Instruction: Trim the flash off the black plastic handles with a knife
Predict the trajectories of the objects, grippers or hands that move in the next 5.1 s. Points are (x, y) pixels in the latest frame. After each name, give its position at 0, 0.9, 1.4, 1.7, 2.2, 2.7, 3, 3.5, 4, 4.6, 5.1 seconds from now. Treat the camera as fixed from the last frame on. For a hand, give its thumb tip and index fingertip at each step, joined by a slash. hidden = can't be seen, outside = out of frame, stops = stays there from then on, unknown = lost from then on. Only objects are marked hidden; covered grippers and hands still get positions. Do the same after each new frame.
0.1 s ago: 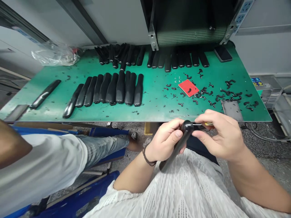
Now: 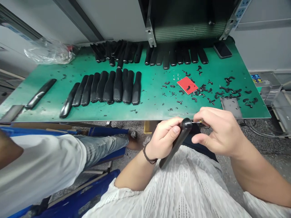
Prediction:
black plastic handle: (176, 143) (182, 144) (176, 136) (175, 131) (171, 124) (164, 116) (163, 116) (159, 113) (167, 119) (166, 121) (166, 122)
yellow utility knife: (203, 123) (217, 122) (204, 128) (201, 131) (197, 135) (198, 140) (201, 138) (191, 132) (194, 127) hidden hidden
left hand: (179, 128)/(186, 134) (181, 122)/(190, 129) (174, 107)/(182, 118) (170, 102)/(179, 111) (160, 92)/(172, 103) (148, 88)/(160, 97) (143, 92)/(155, 98) (136, 95)/(147, 96) (180, 119)/(172, 124) (176, 116)/(167, 125) (175, 116)/(167, 127)
right hand: (191, 141)/(196, 126) (182, 131)/(199, 131) (174, 142)/(190, 135) (174, 143)/(187, 138) (171, 150)/(185, 144) (170, 151)/(186, 147) (172, 147)/(186, 147) (179, 137)/(180, 123) (186, 132)/(186, 126) (186, 146)/(190, 131) (180, 145)/(195, 139)

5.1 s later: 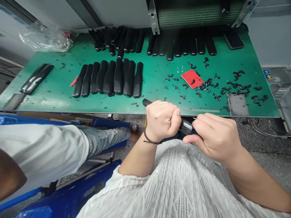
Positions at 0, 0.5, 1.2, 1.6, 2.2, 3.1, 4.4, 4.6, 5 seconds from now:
black plastic handle: (169, 117) (175, 121) (178, 122) (177, 123) (179, 122) (193, 135) (188, 132) (191, 134) (194, 134)
yellow utility knife: hidden (206, 125) (228, 121) (209, 122) (217, 125) (227, 118) (233, 133) hidden hidden
left hand: (179, 110)/(170, 122) (181, 105)/(169, 122) (184, 107)/(174, 122) (185, 106)/(175, 125) (185, 106)/(175, 124) (205, 144)/(194, 138) (202, 133)/(193, 136) (202, 134)/(193, 139) (190, 131)/(183, 141)
right hand: (184, 142)/(200, 136) (191, 140)/(196, 127) (186, 133)/(204, 128) (196, 132)/(201, 127) (189, 133)/(205, 133) (208, 127)/(212, 128) (213, 139)/(218, 137) (213, 147)/(213, 128) (209, 144)/(223, 135)

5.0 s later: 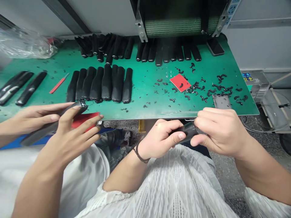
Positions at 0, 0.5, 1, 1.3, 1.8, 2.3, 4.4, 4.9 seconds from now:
black plastic handle: (177, 136) (188, 129) (176, 129) (174, 129) (179, 137) (180, 144) (113, 87) (80, 47)
yellow utility knife: hidden hidden (210, 141) (205, 119) (211, 120) (216, 121) hidden hidden
left hand: (171, 133)/(168, 143) (192, 134)/(182, 135) (182, 127)/(178, 134) (180, 129)/(173, 133) (183, 130)/(179, 140) (185, 122)/(186, 137) (107, 90)/(101, 79) (77, 45)/(72, 43)
right hand: (191, 143)/(206, 134) (199, 129)/(197, 127) (190, 138)/(191, 138) (194, 131)/(194, 119) (184, 141)/(196, 129) (187, 133)/(194, 118) unknown

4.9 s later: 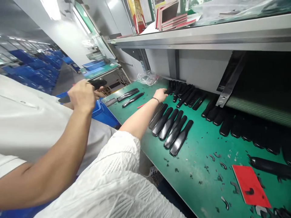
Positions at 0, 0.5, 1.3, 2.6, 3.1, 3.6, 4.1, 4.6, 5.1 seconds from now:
black plastic handle: (272, 168) (273, 159) outside outside outside (195, 216) outside outside outside

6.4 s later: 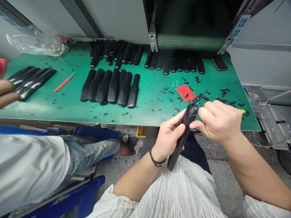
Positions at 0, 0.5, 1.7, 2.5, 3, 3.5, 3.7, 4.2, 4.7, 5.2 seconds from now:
yellow utility knife: (223, 110) (204, 124) (193, 140) (185, 140) (195, 137) (193, 141) (198, 139) (210, 135) (209, 129) (215, 129)
black plastic handle: (183, 136) (179, 131) (169, 117) (162, 116) (165, 129) (166, 129) (167, 130) (169, 132) (175, 137) (183, 145)
left hand: (185, 124)/(188, 109) (179, 115)/(182, 104) (164, 100)/(170, 96) (147, 99)/(153, 101) (171, 125)/(170, 136) (173, 123)/(169, 135) (175, 124)/(169, 135) (173, 117)/(173, 134) (180, 132)/(181, 134) (185, 147)/(187, 143)
right hand: (186, 125)/(206, 120) (177, 133)/(192, 130) (168, 162)/(184, 149) (174, 144)/(176, 133) (190, 142)/(187, 134) (177, 161)/(182, 142) (171, 159)/(185, 145) (172, 159)/(188, 141) (196, 144)/(199, 129) (190, 156)/(202, 143)

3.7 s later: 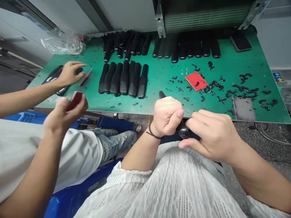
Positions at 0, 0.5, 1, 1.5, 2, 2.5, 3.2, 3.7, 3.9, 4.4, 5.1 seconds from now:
yellow utility knife: (207, 127) (222, 122) (221, 115) (229, 115) (237, 116) (223, 108) (224, 119) (213, 127) (210, 129) (202, 136) (208, 135)
black plastic handle: (175, 116) (177, 118) (183, 123) (191, 131) (190, 134) (185, 141) (186, 136) (184, 126) (183, 124) (173, 111) (167, 109)
left hand: (183, 110)/(177, 122) (181, 102)/(181, 122) (187, 117)/(189, 121) (193, 132)/(196, 130) (194, 124)/(197, 128) (191, 113)/(195, 123) (192, 105)/(190, 121) (182, 97)/(187, 110) (179, 96)/(186, 108) (164, 77)/(175, 92) (149, 83)/(159, 92)
right hand: (178, 144)/(194, 133) (180, 145)/(197, 129) (205, 130)/(210, 115) (198, 140)/(212, 131) (194, 131)/(208, 124) (193, 129)/(205, 113) (187, 126)/(204, 124) (181, 136)/(196, 133) (181, 137)/(195, 135) (174, 150)/(189, 143) (178, 138)/(190, 139)

